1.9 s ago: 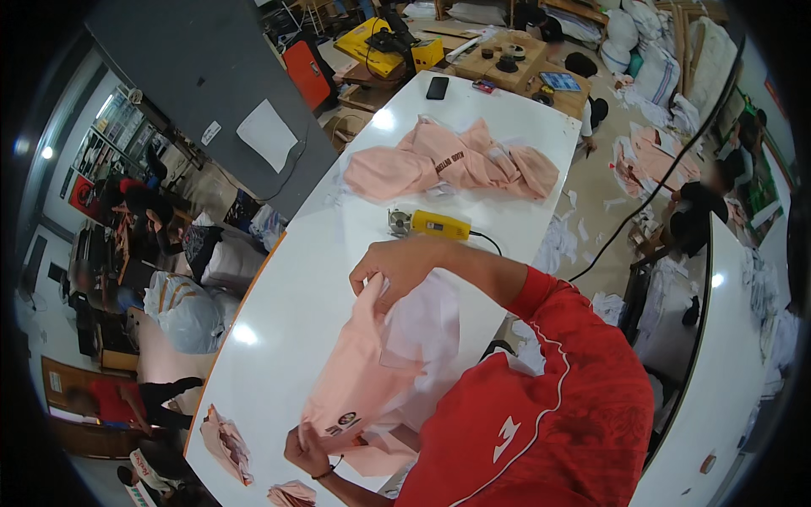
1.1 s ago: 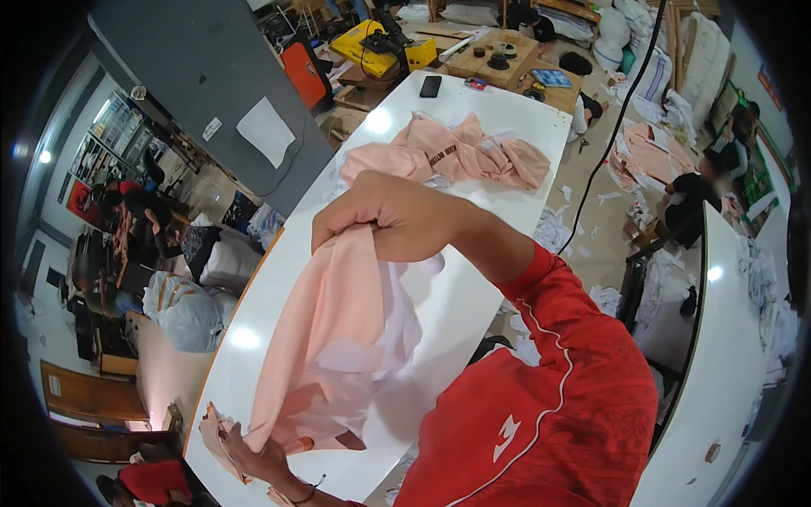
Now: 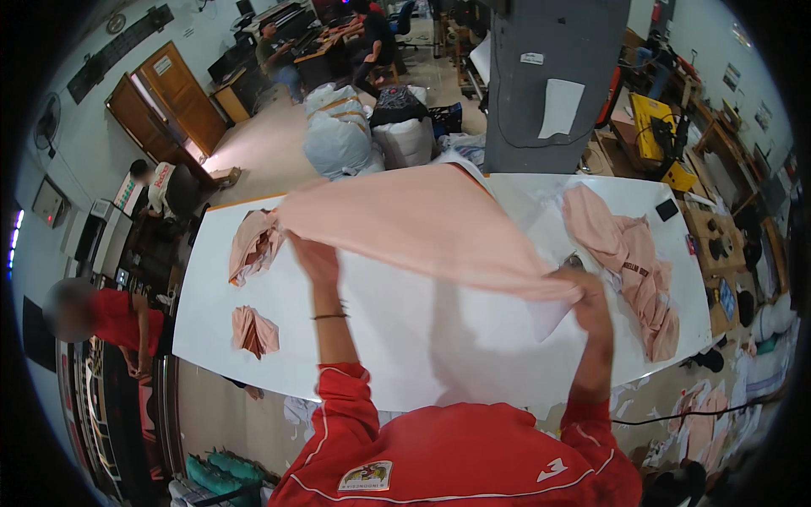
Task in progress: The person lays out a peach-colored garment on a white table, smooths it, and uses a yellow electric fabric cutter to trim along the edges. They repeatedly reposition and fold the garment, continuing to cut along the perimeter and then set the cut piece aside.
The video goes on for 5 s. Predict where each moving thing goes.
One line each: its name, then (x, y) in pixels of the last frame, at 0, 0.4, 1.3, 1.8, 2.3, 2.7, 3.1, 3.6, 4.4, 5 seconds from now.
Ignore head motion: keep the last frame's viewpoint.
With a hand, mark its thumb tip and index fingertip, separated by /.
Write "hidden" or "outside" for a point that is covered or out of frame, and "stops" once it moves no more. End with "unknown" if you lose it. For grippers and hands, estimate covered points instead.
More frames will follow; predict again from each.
peach shirt body panel with logos: (418, 222) (402, 244) (399, 269) (402, 281) (401, 297) (407, 292) (410, 295) (389, 296) stops
yellow electric fabric cutter: (574, 265) (574, 265) (574, 265) (574, 265) (574, 265) (574, 265) (574, 265) (574, 265) (578, 281) (565, 344)
left hand: (286, 228)/(302, 205) (395, 306)/(417, 304) (358, 334)/(359, 329) (347, 370)/(332, 359) (353, 357)/(333, 347) (364, 297)/(345, 278) (362, 262)/(340, 250) (365, 305)/(346, 284) (400, 377)/(396, 383) (410, 385)/(410, 387)
right hand: (555, 286)/(543, 271) (492, 326)/(477, 309) (503, 365)/(494, 357) (529, 383)/(522, 373) (544, 397)/(541, 385) (540, 394)/(544, 381) (539, 379)/(545, 367) (572, 335)/(584, 321) (571, 301)/(586, 292) (556, 360)/(562, 346)

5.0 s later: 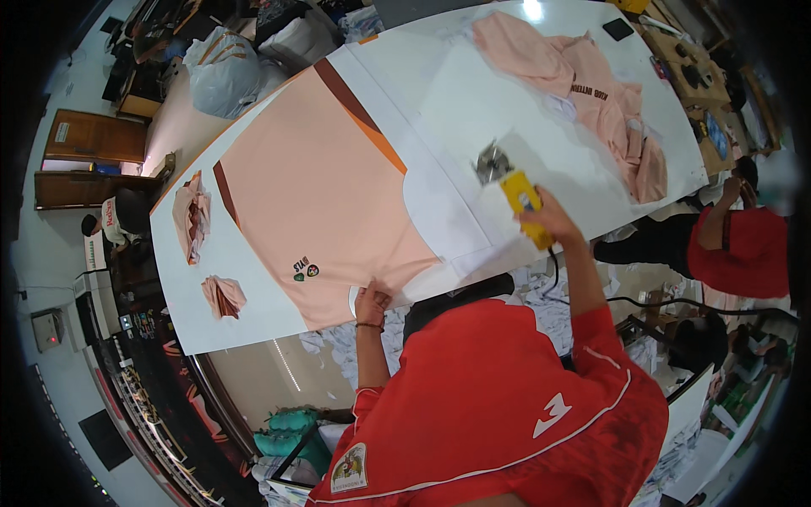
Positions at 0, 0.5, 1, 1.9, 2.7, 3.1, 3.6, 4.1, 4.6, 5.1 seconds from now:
yellow electric fabric cutter: (518, 196) (522, 262) (500, 304) (490, 282) (466, 253) (454, 231) (443, 209) (447, 184) (458, 188) (445, 170)
left hand: (373, 281)/(374, 283) (414, 287)/(412, 297) (351, 295)/(340, 282) (376, 358)/(374, 357) (377, 356)/(380, 354) (380, 354)/(383, 353) (371, 347)/(373, 347) (360, 345)/(365, 344) (377, 360)/(382, 361) (370, 338)/(373, 338)
right hand: (515, 217)/(522, 198) (518, 286)/(538, 256) (500, 326)/(519, 302) (494, 301)/(509, 277) (472, 273)/(490, 251) (454, 252)/(477, 230) (437, 228)/(466, 214) (434, 199)/(469, 188) (456, 204)/(480, 188) (445, 189)/(465, 168)

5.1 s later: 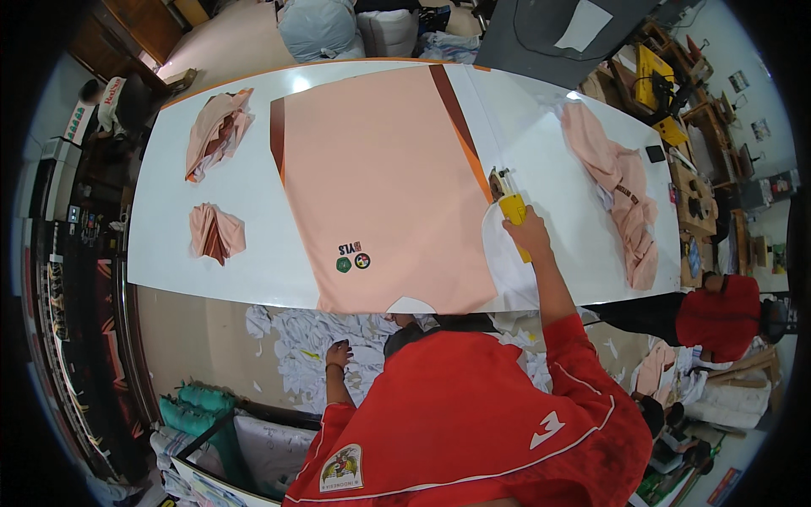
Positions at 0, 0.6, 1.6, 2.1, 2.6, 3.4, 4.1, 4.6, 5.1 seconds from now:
peach shirt body panel with logos: (380, 188) (380, 188) (380, 188) (383, 190) (374, 147) (237, 128) stops
yellow electric fabric cutter: (512, 208) (487, 137) (463, 75) (531, 228) (558, 307) (552, 271) (594, 250) stops
peach sleeve panel with brown striped cuff: (587, 137) (587, 137) (587, 137) (587, 137) (587, 137) (587, 137) (587, 137) (634, 123) (638, 131)
left hand: (346, 340)/(346, 341) (361, 359)/(361, 361) (374, 379)/(373, 381) (371, 274)/(343, 257) (314, 154)/(311, 165) (352, 193)/(342, 187) (407, 225)/(390, 214) (418, 214)/(408, 208) (565, 171)/(551, 118)
right hand: (505, 223)/(523, 214) (483, 152)/(502, 145) (456, 86)/(474, 83) (524, 239)/(534, 234) (551, 313)/(554, 311) (544, 278)/(545, 282) (605, 200)/(610, 199) (661, 98)/(652, 103) (672, 96)/(662, 104)

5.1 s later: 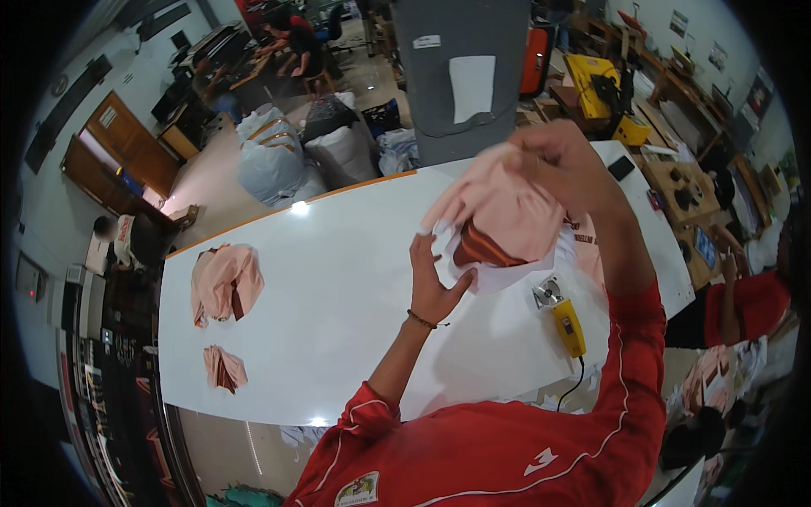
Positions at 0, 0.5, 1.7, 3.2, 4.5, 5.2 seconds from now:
peach sleeve panel with brown striped cuff: (501, 215) (455, 283) (348, 357) (374, 323) (349, 260) (371, 270)
left hand: (472, 272)/(436, 228) (389, 298)/(399, 275) (316, 306)/(324, 304) (296, 325)/(293, 314) (220, 225)/(228, 224) (280, 262)/(277, 255)
right hand: (506, 156)/(510, 169) (471, 200)/(494, 216) (345, 356)/(347, 330) (469, 219)/(461, 204) (534, 188)/(527, 171) (421, 402)/(428, 394)

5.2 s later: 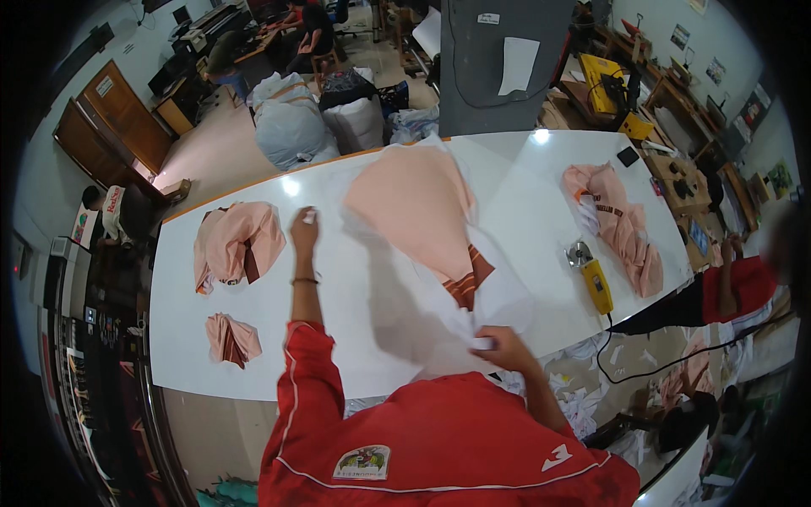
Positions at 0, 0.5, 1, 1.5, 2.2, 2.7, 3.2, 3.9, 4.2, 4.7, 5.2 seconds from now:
yellow electric fabric cutter: (593, 279) (593, 279) (593, 279) (593, 279) (593, 279) (593, 279) (592, 262) (579, 275) (569, 286) (540, 304) (508, 317)
peach sleeve panel with brown striped cuff: (421, 215) (430, 224) (431, 234) (425, 234) (414, 242) (415, 254) (421, 259) (421, 267) (399, 276) stops
left hand: (309, 212)/(305, 206) (431, 334)/(406, 285) (427, 252)/(408, 225) (401, 231)/(384, 211) (435, 362)/(402, 325) (382, 391)/(358, 342) (437, 367)/(417, 329) (390, 254)/(372, 231) (371, 284)/(345, 266) (457, 375)/(459, 345) (470, 342)/(462, 331)
right hand: (473, 352)/(479, 343) (460, 317)/(466, 290) (453, 330)/(469, 305) (476, 326)/(483, 302) (474, 273)/(479, 259) (475, 251)/(488, 228) (587, 259)/(603, 260) (571, 288)/(580, 282) (563, 298)/(571, 303) (534, 316)/(540, 317) (503, 340)/(523, 318)

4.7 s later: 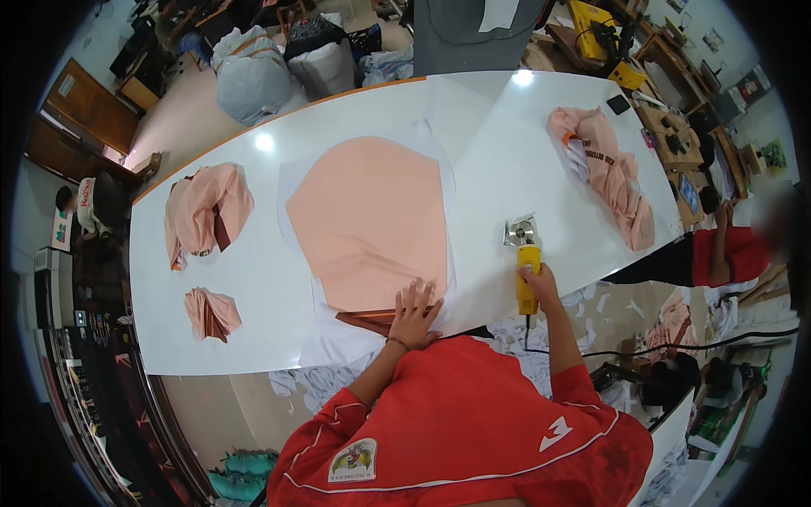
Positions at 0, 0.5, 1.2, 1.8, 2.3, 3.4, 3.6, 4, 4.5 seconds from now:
yellow electric fabric cutter: (527, 262) (495, 277) (466, 245) (463, 233) (459, 207) (475, 184) (450, 146) (428, 127) (551, 182)
peach sleeve panel with brown striped cuff: (371, 228) (373, 230) (369, 225) (368, 226) (368, 223) (369, 228) (369, 229) (373, 231) (433, 205)
left hand: (441, 334)/(441, 303) (452, 300)/(443, 288) (439, 290)/(436, 289) (444, 293)/(439, 293) (443, 292)/(439, 291) (391, 314)/(376, 301) (371, 323)/(340, 312) (378, 300)/(337, 290) (369, 264)/(338, 238)
right hand: (519, 270)/(526, 271) (488, 297)/(508, 273) (469, 272)/(487, 236) (463, 259)/(484, 224) (462, 232)/(480, 200) (468, 201)/(474, 191) (444, 169)/(452, 150) (431, 149)/(431, 130) (541, 199)/(551, 185)

